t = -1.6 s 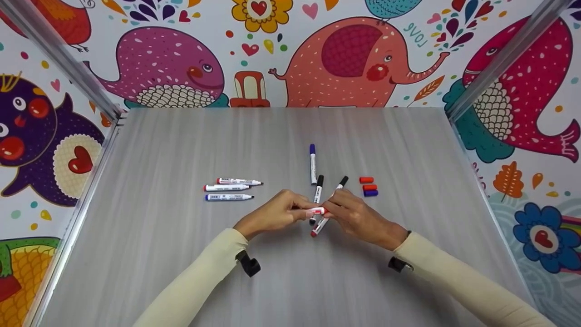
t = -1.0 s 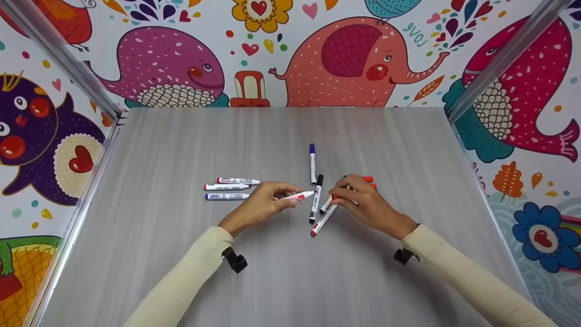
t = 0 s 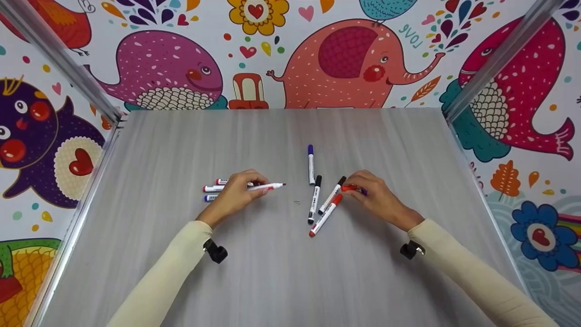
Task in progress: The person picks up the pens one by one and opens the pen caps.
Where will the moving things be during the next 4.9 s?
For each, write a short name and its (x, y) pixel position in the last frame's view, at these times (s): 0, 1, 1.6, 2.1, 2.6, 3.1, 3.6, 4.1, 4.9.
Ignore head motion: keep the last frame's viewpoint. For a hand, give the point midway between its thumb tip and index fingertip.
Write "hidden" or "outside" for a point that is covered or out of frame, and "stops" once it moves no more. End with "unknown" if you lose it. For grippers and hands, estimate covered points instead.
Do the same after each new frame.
white marker with red end: (263, 187) (242, 177) (239, 173) (241, 175) (239, 177) (241, 177) (240, 174) stops
red marker cap: (349, 188) (362, 176) stops
left hand: (269, 193) (246, 183) (242, 179) (243, 181) (242, 182) (242, 178) (243, 174) (255, 175) (281, 177)
right hand: (344, 197) (358, 184) (363, 179) (364, 179) (365, 179) (367, 175) (365, 174) (357, 172) (341, 169)

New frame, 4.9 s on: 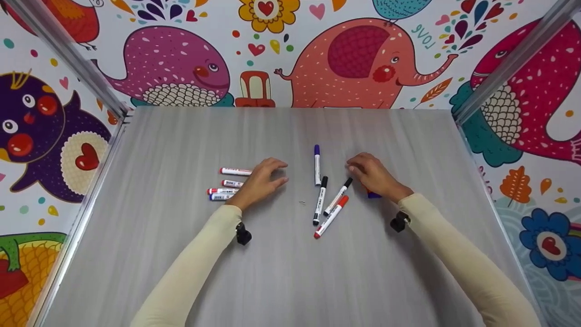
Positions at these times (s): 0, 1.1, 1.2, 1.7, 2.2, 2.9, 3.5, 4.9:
white marker with blue tip: (318, 168) (318, 168) (318, 168) (318, 168) (315, 169) (315, 171) (314, 182) (310, 207)
blue marker cap: (317, 149) (317, 149) (317, 149) (317, 149) (314, 150) (315, 152) (315, 161) (324, 185)
left hand: (287, 177) (311, 185) (312, 185) (314, 184) (318, 184) (315, 180) (313, 193) (315, 217)
right hand: (347, 171) (328, 163) (327, 162) (317, 158) (313, 161) (313, 159) (314, 171) (316, 192)

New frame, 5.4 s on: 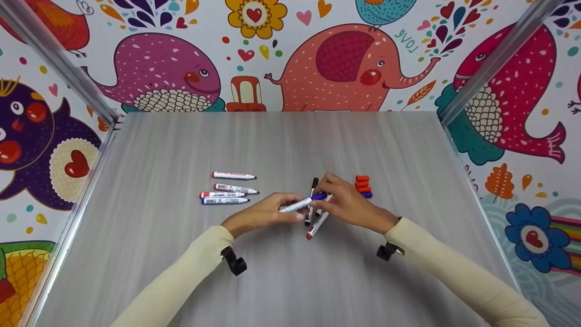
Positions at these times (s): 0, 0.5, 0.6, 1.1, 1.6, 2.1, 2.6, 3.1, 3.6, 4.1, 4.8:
blue marker cap: (319, 197) (319, 203) (320, 203) (320, 206) (319, 208) (319, 211) (318, 211) (317, 213) (316, 213) (315, 214) (333, 197)
right hand: (311, 207) (311, 213) (311, 213) (312, 216) (312, 217) (310, 218) (309, 219) (309, 223) (309, 223) (310, 224) (325, 209)

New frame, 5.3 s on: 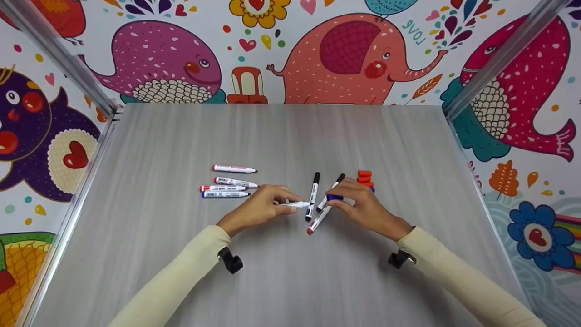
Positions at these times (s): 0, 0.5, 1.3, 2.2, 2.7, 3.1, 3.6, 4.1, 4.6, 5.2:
white marker with blue tip: (290, 205) (288, 205) (281, 206) (258, 208) (246, 209) (238, 208) (233, 208) stops
blue marker cap: (334, 197) (337, 198) (340, 199) (350, 201) (356, 201) (361, 202) (366, 201) (369, 200) stops
left hand: (300, 212) (296, 212) (287, 212) (262, 214) (250, 215) (243, 215) (237, 214) stops
right hand: (326, 207) (331, 206) (335, 208) (348, 208) (353, 209) (358, 210) (363, 208) (366, 206) (367, 204) (369, 202)

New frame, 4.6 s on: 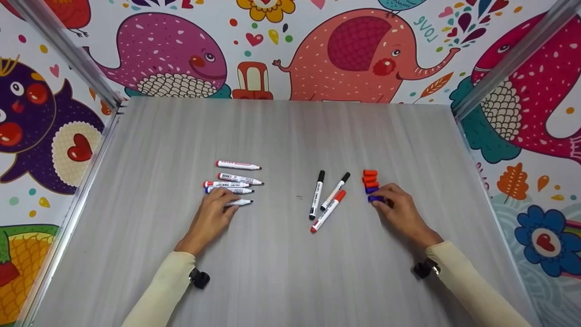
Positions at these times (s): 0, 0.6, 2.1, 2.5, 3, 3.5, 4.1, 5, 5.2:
left hand: (238, 207) (239, 207) (269, 217) (277, 215) (290, 214) (298, 215) (308, 216) (314, 215) (315, 216)
right hand: (372, 204) (374, 202) (361, 196) (353, 195) (343, 192) (335, 192) (327, 188) (320, 183) (320, 183)

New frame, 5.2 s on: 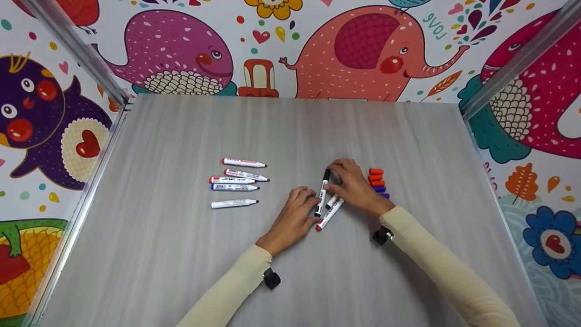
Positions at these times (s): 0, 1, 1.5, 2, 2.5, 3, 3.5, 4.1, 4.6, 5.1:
right hand: (325, 181) (323, 175) (321, 181) (322, 184) (323, 193) (323, 202) (322, 209) (320, 209) (323, 208) (325, 208)

